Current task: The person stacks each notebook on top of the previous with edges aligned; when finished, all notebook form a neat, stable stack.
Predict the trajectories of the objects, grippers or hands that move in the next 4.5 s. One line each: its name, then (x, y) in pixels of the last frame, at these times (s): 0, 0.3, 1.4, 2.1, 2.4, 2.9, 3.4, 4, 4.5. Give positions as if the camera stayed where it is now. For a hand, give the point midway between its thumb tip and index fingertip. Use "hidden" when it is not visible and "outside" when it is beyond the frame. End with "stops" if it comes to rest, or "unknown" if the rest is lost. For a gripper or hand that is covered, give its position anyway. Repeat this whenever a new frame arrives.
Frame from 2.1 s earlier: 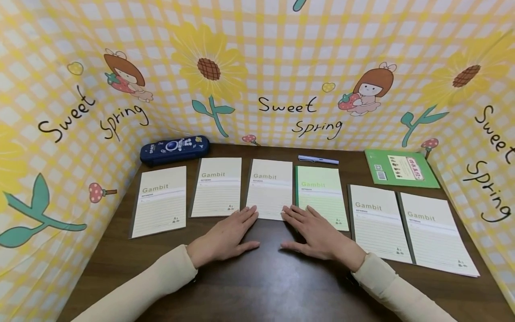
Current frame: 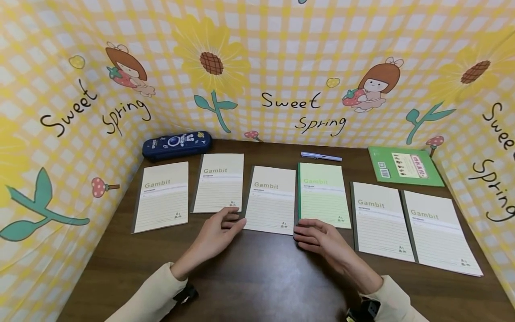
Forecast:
cream Gambit notebook: (270, 199) (269, 199) (272, 199) (275, 195) (282, 193) (301, 191) (319, 191) (325, 192) (325, 192)
left hand: (235, 213) (232, 210) (237, 214) (239, 213) (247, 211) (266, 209) (283, 208) (293, 209) (294, 207)
right hand: (292, 223) (291, 223) (291, 219) (292, 218) (299, 216) (316, 215) (333, 212) (340, 211) (338, 214)

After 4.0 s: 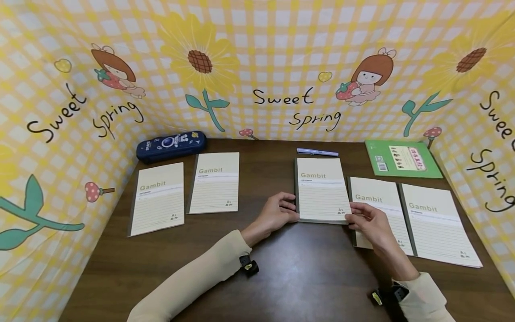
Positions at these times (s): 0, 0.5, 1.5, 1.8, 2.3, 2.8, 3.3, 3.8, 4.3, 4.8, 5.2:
left hand: (289, 207) (290, 205) (289, 204) (289, 204) (289, 205) (287, 204) (265, 198) (219, 196) (202, 211) (205, 216) (214, 221)
right hand: (336, 208) (335, 211) (334, 213) (333, 213) (333, 213) (329, 210) (307, 203) (270, 203) (233, 214) (222, 220) (229, 221)

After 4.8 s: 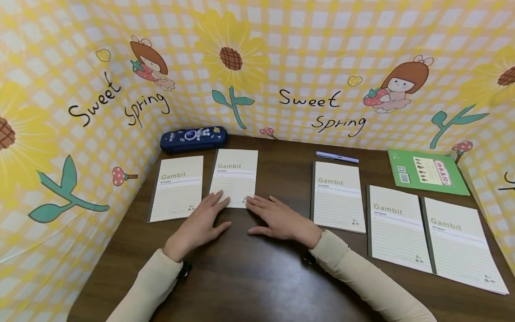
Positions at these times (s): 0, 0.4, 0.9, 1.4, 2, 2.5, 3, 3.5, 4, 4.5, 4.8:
cream Gambit notebook: (234, 178) (238, 180) (249, 184) (252, 185) (252, 186) (251, 187) (253, 191) (255, 194) (257, 195) (264, 193) (273, 191)
left hand: (222, 210) (230, 216) (244, 224) (248, 226) (232, 200) (223, 199) (219, 202) (223, 209) (225, 211) (230, 208) (239, 207)
right hand: (239, 216) (246, 217) (260, 221) (263, 221) (268, 203) (271, 202) (278, 202) (276, 203) (275, 206) (281, 206) (290, 207)

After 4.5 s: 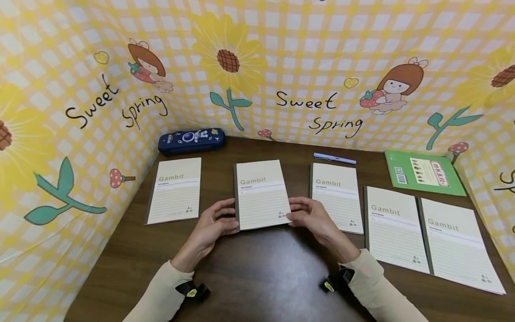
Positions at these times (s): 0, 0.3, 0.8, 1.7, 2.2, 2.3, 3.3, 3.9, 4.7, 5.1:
cream Gambit notebook: (262, 194) (271, 193) (291, 192) (324, 193) (335, 194) stops
left hand: (228, 210) (237, 208) (257, 206) (288, 203) (300, 203) (301, 204) (305, 208) stops
right hand: (279, 207) (287, 208) (306, 209) (337, 212) (348, 211) (349, 211) (346, 215) stops

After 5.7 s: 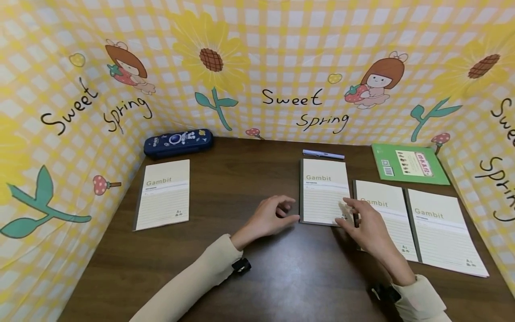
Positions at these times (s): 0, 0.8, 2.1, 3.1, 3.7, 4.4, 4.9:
cream Gambit notebook: (163, 193) (163, 193) (163, 192) (172, 192) (196, 190) (219, 190) (220, 190)
left hand: (288, 209) (228, 208) (160, 219) (173, 224) (197, 227) (220, 226) (220, 227)
right hand: (330, 208) (276, 212) (187, 228) (189, 228) unknown

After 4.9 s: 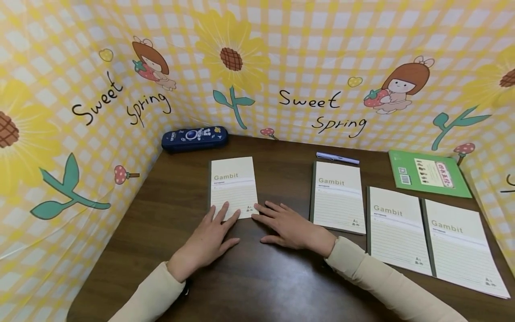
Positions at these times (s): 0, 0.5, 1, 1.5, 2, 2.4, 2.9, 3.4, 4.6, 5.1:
cream Gambit notebook: (233, 188) (233, 188) (233, 189) (235, 191) (240, 195) (243, 195) (246, 195) (252, 194) (306, 188) (328, 192)
left hand: (231, 223) (216, 203) (202, 195) (198, 195) (205, 204) (210, 205) (214, 205) (220, 203) (271, 196) (292, 198)
right hand: (248, 226) (247, 209) (252, 203) (256, 202) (257, 206) (260, 206) (263, 207) (270, 204) (322, 205) (343, 210)

